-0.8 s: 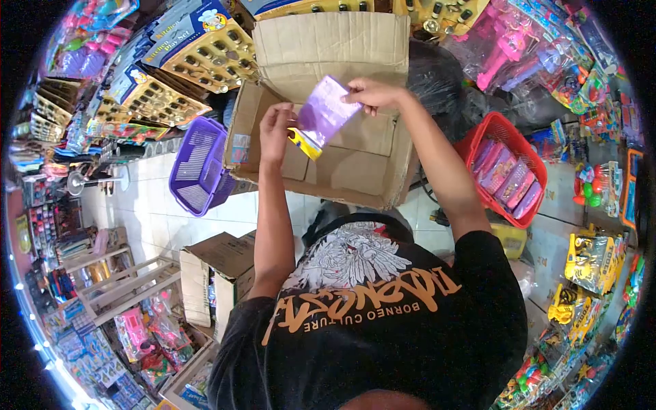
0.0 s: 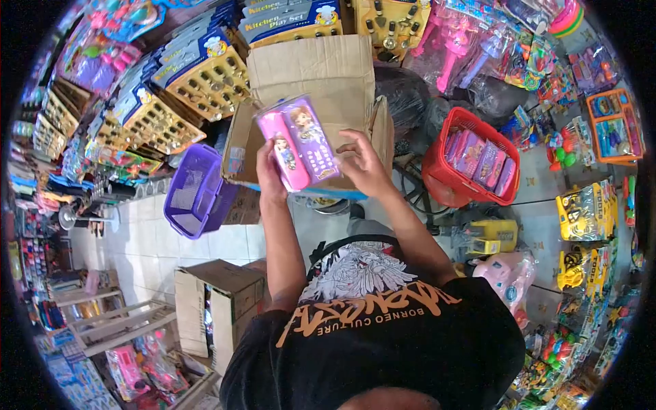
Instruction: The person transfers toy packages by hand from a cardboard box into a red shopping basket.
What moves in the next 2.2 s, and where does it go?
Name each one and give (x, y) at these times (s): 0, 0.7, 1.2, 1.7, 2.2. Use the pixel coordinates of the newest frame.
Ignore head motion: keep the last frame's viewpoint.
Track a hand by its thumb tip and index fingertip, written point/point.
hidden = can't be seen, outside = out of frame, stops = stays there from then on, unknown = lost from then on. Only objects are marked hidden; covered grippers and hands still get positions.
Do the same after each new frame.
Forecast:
pink and purple toy phone package: (298, 145) (406, 204) (475, 193) (489, 168) (486, 160)
left hand: (266, 141)/(283, 131) (402, 204)/(396, 183) (473, 195)/(460, 163) (490, 167)/(482, 141) (479, 165)/(480, 147)
right hand: (337, 162)/(340, 137) (421, 223)/(427, 209) (483, 208)/(489, 194) (489, 186)/(493, 176) (482, 183)/(489, 172)

